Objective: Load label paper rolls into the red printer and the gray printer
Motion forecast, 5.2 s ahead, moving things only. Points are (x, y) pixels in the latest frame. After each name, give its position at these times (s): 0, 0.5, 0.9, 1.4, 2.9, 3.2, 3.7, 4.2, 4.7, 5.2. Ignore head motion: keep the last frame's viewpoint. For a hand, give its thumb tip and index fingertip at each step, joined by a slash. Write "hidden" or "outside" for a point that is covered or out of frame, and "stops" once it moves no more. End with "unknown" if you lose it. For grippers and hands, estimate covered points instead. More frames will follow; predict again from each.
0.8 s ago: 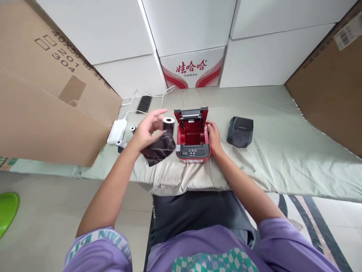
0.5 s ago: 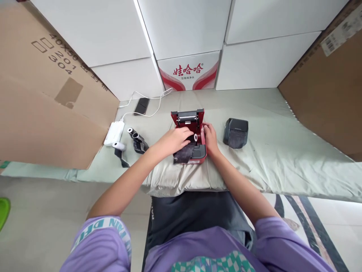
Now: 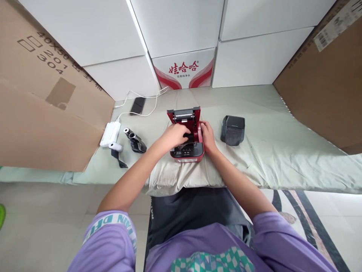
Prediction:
red printer with dark lid: (187, 141) (187, 141) (188, 141) (187, 141) (179, 104) stops
small dark gray printer: (233, 130) (233, 130) (233, 130) (233, 130) (233, 130) (233, 130) (213, 131) (185, 143) stops
left hand: (186, 137)/(192, 135) (175, 134)/(177, 122) (172, 141)/(179, 140) (172, 146)/(177, 139) (166, 108)/(161, 99) (210, 130)/(211, 120) (203, 143)/(207, 128) (178, 150)/(177, 139) (177, 148)/(176, 139) (174, 146)/(176, 139)
right hand: (201, 122)/(197, 122) (207, 120)/(200, 116) (198, 135)/(197, 118) (198, 138)/(200, 122) (219, 101)/(221, 95) (241, 111)/(237, 114) (222, 110)/(217, 113) (188, 122)/(185, 127) (191, 123)/(190, 120) (192, 128)/(190, 119)

